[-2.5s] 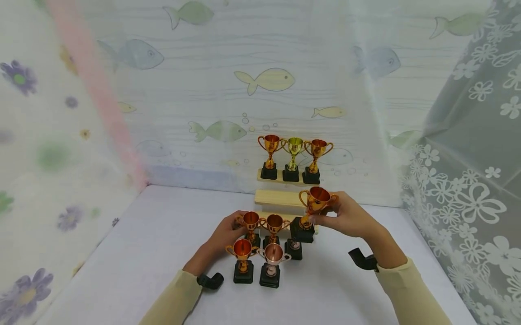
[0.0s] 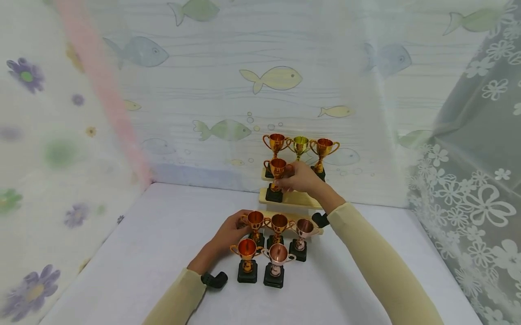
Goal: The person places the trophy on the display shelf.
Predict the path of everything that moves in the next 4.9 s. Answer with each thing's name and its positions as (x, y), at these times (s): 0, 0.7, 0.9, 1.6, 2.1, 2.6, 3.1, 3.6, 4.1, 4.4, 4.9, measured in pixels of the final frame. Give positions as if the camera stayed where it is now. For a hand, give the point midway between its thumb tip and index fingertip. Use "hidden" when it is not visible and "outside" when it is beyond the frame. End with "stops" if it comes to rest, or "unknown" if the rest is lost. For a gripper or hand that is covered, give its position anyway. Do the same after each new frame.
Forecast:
rose-silver trophy with black base: (301, 239) (301, 239) (301, 239) (301, 239) (301, 239) (302, 239) (300, 241) (301, 239) (301, 235) (305, 232) (307, 228)
right hand: (274, 181) (289, 185) (296, 189) (299, 216) (297, 227) (298, 238) (296, 242) (297, 240) (299, 237) (301, 231) (304, 228)

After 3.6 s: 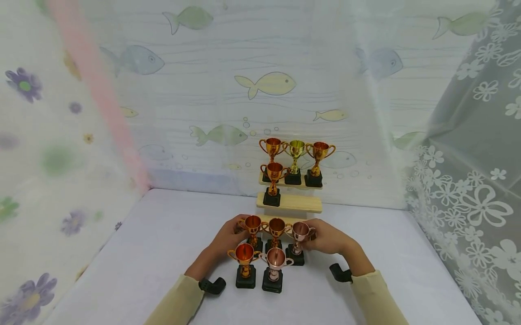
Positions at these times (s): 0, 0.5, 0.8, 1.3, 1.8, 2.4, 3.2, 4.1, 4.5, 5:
rose-silver trophy with black base: (298, 243) (298, 239) (302, 235) (305, 232) (306, 218) (306, 198) (301, 187) (298, 187) stops
right hand: (295, 245) (297, 241) (299, 235) (302, 232) (304, 219) (303, 201) (300, 188) (295, 189) stops

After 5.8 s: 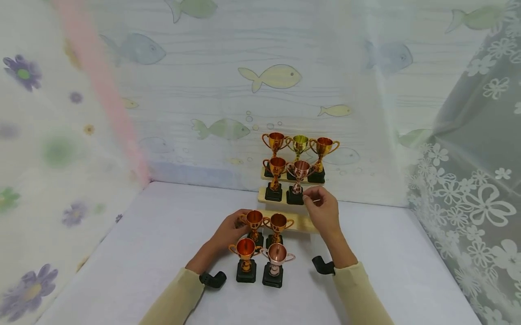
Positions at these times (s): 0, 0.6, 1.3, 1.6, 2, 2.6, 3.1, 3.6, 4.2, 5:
orange-gold trophy with black base: (276, 232) (276, 232) (276, 232) (276, 232) (276, 233) (276, 233) (275, 233) (276, 233) (280, 230) (299, 217)
right hand: (302, 196) (289, 214) (280, 231) (277, 232) (276, 232) (275, 231) (273, 232) (274, 232) (277, 232) (296, 220)

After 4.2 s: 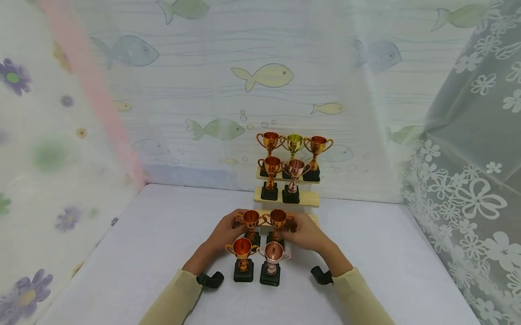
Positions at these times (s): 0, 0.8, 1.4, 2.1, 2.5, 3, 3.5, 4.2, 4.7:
orange-gold trophy with black base: (277, 229) (295, 216) (306, 205) (319, 192) (319, 187) (317, 186) stops
right hand: (274, 231) (292, 218) (303, 205) (317, 189) (317, 184) (315, 188) stops

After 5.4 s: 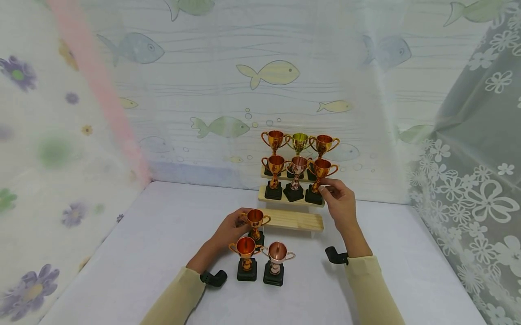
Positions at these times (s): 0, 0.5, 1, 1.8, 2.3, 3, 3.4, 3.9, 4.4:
rose-silver trophy with black base: (275, 264) (275, 264) (275, 264) (275, 264) (275, 264) (274, 263) (275, 262) (278, 256) (281, 249)
right hand: (318, 184) (320, 189) (306, 207) (279, 247) (273, 257) (270, 264) (270, 262) (271, 255) (274, 247)

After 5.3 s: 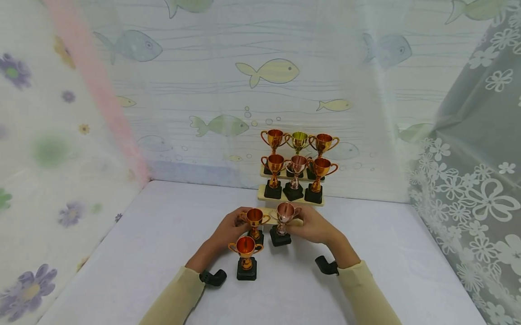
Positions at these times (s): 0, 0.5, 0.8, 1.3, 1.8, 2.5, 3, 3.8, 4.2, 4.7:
rose-silver trophy with black base: (282, 224) (281, 214) (280, 208) (276, 206) (276, 206) (275, 204) stops
right hand: (279, 224) (278, 214) (277, 208) (274, 206) (274, 206) (272, 206) (269, 207) (272, 208) (275, 213) (265, 223)

